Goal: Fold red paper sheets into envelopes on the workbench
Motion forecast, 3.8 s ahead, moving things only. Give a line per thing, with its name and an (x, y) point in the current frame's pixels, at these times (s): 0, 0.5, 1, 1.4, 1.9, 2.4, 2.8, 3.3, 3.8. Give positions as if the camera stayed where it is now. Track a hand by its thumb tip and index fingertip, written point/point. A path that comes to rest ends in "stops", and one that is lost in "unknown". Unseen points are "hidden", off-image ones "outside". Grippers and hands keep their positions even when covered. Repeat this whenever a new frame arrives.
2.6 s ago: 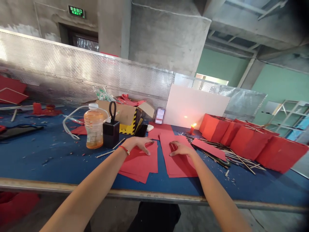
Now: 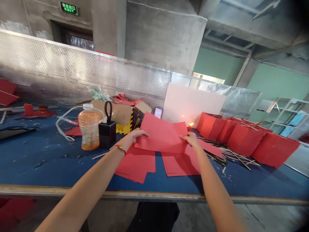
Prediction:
red paper sheet: (162, 134) (163, 126) (164, 127) (163, 132) stops
left hand: (149, 135)/(145, 131) (156, 128)/(156, 128) (157, 125)/(160, 127) (159, 129)/(159, 129) (161, 130)/(161, 128) stops
right hand: (180, 137)/(182, 136) (180, 133)/(177, 128) (158, 145)/(155, 138) (171, 130)/(176, 123) (168, 132)/(170, 130) stops

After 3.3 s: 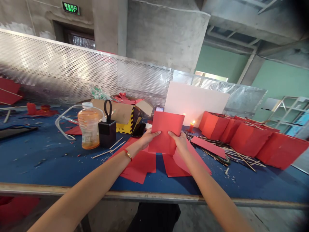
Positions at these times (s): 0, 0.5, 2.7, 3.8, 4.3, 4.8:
red paper sheet: (166, 133) (165, 133) (158, 129) (169, 141) stops
left hand: (162, 131)/(163, 127) (163, 131)/(163, 128) (156, 126)/(154, 127) (167, 136)/(163, 134) (169, 136)/(166, 134) (170, 137)/(164, 136)
right hand: (169, 131)/(170, 130) (169, 131)/(170, 130) (173, 130)/(177, 138) (185, 126)/(185, 132) (192, 125)/(190, 129) (193, 125)/(190, 129)

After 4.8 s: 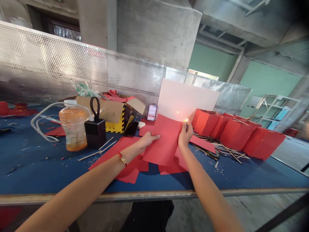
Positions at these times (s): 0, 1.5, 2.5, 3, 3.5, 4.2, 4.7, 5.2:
red paper sheet: (163, 140) (153, 131) (158, 132) (157, 133) (156, 133) (161, 128) (171, 146) (160, 142)
left hand: (162, 135)/(156, 134) (149, 127)/(148, 127) (151, 130)/(150, 127) (151, 130)/(153, 130) (155, 135)/(154, 138) (147, 126)/(148, 128) (158, 133)/(157, 137) (156, 125)/(161, 130)
right hand: (185, 123)/(182, 127) (165, 131)/(166, 137) (172, 128)/(171, 130) (162, 132)/(160, 134) (159, 135)/(157, 136) (180, 129)/(179, 132) unknown

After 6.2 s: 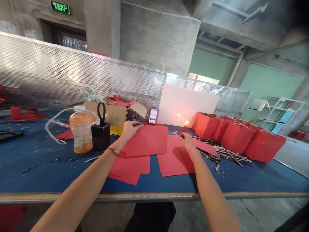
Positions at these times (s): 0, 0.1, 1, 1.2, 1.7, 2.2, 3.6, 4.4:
red paper sheet: (146, 140) (147, 141) (159, 133) (160, 130) (172, 130) (163, 133) (164, 152) (151, 158)
left hand: (144, 126)/(143, 126) (145, 126)/(144, 127) (146, 126)/(145, 126) (146, 126)/(145, 126) (163, 138)/(157, 120) (159, 136)/(154, 119) (152, 131)/(152, 127) (145, 144)/(144, 146)
right hand: (179, 137)/(179, 138) (178, 133)/(178, 136) (174, 130)/(175, 130) (169, 133)/(169, 133) (172, 129)/(174, 131) (170, 130)/(169, 134) (179, 136)/(176, 132) (170, 147)/(172, 148)

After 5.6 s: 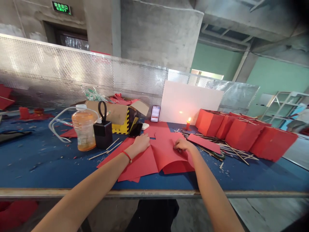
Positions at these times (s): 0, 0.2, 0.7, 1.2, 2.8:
red paper sheet: (154, 155) (156, 153) (156, 150) (155, 150) (146, 149)
right hand: (175, 148)/(177, 150) (174, 140)/(175, 143) (174, 146)/(178, 146) (175, 148)/(181, 148) (159, 152)/(163, 151)

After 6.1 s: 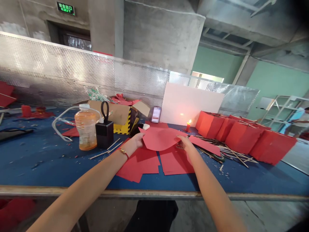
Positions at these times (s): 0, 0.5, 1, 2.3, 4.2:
red paper sheet: (161, 139) (160, 137) (157, 133) (162, 134) (162, 134)
right hand: (175, 137)/(178, 137) (174, 130)/(174, 134) (156, 143)/(155, 138) (164, 133)/(168, 127) (164, 133)/(167, 129)

